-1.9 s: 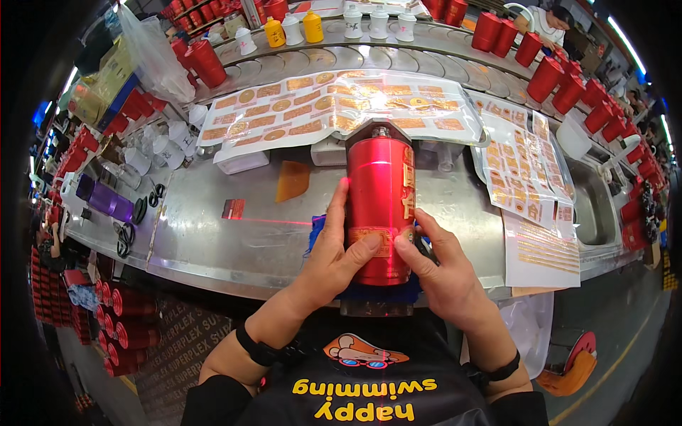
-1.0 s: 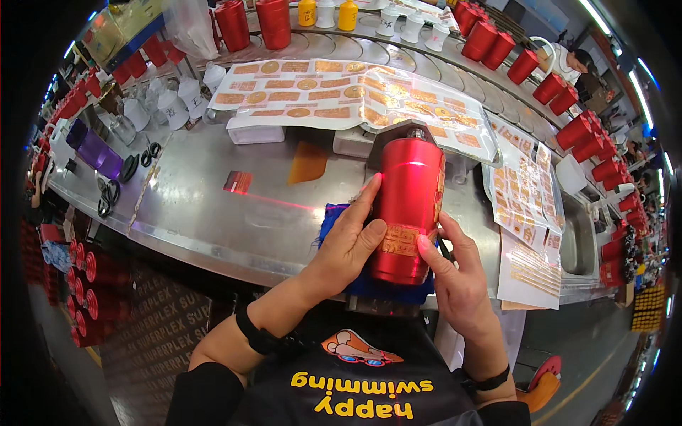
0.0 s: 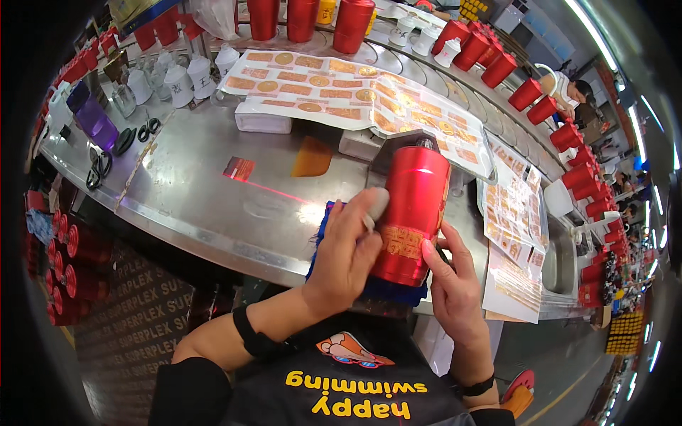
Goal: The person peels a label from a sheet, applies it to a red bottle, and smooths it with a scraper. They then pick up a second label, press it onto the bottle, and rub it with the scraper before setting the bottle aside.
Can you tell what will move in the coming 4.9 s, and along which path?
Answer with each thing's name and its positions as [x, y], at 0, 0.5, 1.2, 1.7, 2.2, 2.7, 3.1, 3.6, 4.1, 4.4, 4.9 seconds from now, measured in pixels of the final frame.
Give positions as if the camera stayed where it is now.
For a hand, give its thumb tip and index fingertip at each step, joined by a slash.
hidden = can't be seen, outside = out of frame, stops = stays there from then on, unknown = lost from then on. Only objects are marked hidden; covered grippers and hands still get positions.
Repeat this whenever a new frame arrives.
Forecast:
green scraper: [442, 255] [442, 255] [442, 255] [466, 260] [466, 228] [477, 227] [476, 228] [476, 229] [476, 229] hidden hidden
gold rectangular label: hidden hidden [419, 244] [405, 245] [398, 242] [407, 246] [411, 247] [404, 245] [415, 247] [409, 247] [407, 247]
left hand: [390, 251]/[383, 199] [386, 283]/[382, 222] [387, 279]/[379, 210] [385, 284]/[375, 212] [384, 288]/[372, 209] [401, 241]/[413, 225] [413, 239]/[416, 227] [382, 233]/[387, 220] [395, 244]/[401, 217] [409, 244]/[388, 186] [412, 247]/[387, 180]
right hand: [437, 275]/[422, 246] [439, 275]/[423, 244] [429, 277]/[417, 251] [459, 258]/[468, 232] [456, 219]/[451, 203] [462, 225]/[453, 205] [448, 242]/[444, 221] [436, 254]/[441, 246] [441, 248]/[439, 247] [429, 258]/[433, 258] [427, 256]/[429, 257]

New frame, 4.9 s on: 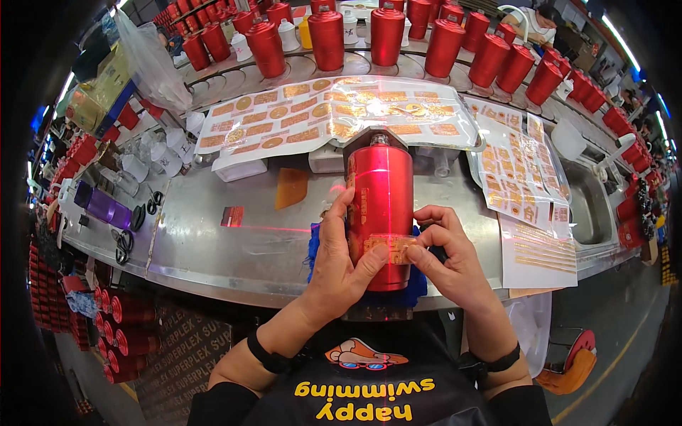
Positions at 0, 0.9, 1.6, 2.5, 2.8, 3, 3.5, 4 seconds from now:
left hand: [388, 249]/[348, 191] [367, 258]/[342, 198] [324, 281]/[330, 255] [312, 284]/[325, 267] [320, 285]/[318, 263] [315, 276]/[309, 257] [323, 271]/[316, 253] [351, 293]/[342, 227]
right hand: [410, 254]/[416, 253] [415, 258]/[420, 255] [466, 269]/[465, 255] [465, 266]/[466, 254] [449, 266]/[450, 252] [445, 269]/[443, 253] [453, 267]/[457, 249] [502, 257]/[509, 235]

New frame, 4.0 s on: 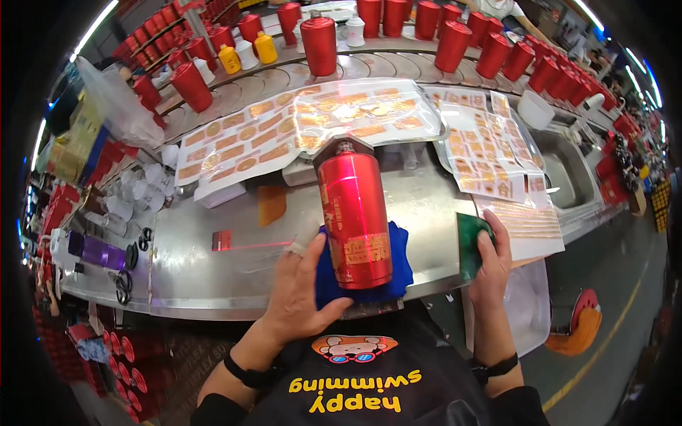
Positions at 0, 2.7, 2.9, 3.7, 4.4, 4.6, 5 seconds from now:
green scraper: [471, 243] hidden [582, 238] [379, 220] [392, 278] [408, 248] [405, 249]
left hand: [341, 295]/[320, 236] [345, 298]/[327, 260] [360, 307]/[318, 239] [369, 283]/[321, 220] [361, 280]/[314, 225] [361, 280]/[350, 249] [347, 296]/[349, 277]

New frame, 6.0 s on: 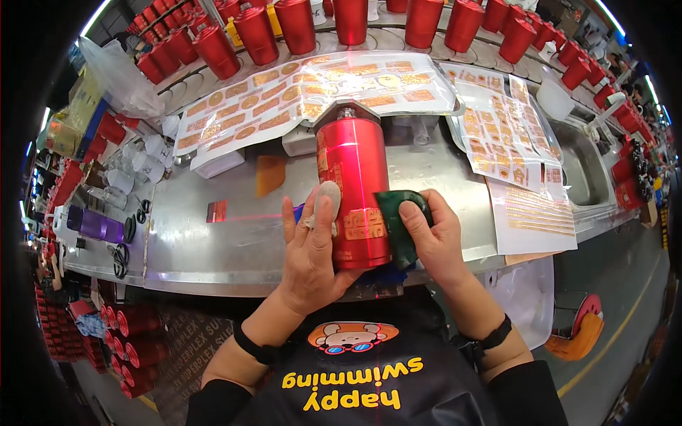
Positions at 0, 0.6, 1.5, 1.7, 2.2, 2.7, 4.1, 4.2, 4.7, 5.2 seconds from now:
green scraper: [402, 223] [374, 258] [380, 302] [388, 283] [408, 248] [408, 254] [392, 182] [360, 237] [374, 179] [380, 235]
gold rectangular label: [363, 224] [386, 220] hidden hidden hidden hidden hidden hidden hidden hidden
left hand: [370, 263]/[329, 199] [366, 259]/[314, 195] [373, 260]/[326, 192] [371, 272]/[328, 195] [349, 240]/[319, 186] [355, 263]/[369, 210] [360, 265]/[317, 205] [362, 263]/[311, 202] [365, 259]/[305, 195] [368, 257]/[320, 195]
right hand: [402, 207]/[404, 210] [380, 273]/[370, 253] [396, 305]/[379, 293] [401, 296]/[391, 285] [408, 240]/[407, 238] [408, 244]/[408, 242] [386, 192]/[389, 170] [382, 255]/[371, 251] [378, 193]/[380, 169] [386, 253]/[371, 233]

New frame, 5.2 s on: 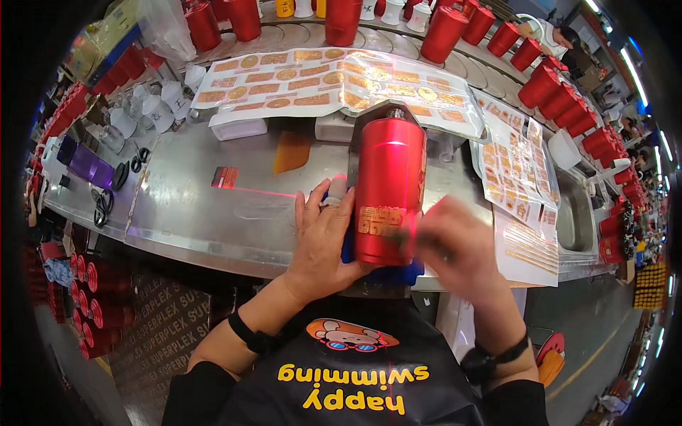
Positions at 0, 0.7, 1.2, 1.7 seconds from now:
green scraper: [411, 236] [407, 224] [443, 225] [446, 231]
left hand: [379, 256]/[348, 185] [392, 262]/[357, 185] [387, 265]/[355, 187] [384, 278]/[380, 202]
right hand: [411, 254]/[407, 233] [412, 204]/[417, 182] [442, 207]/[447, 186] [446, 220]/[448, 209]

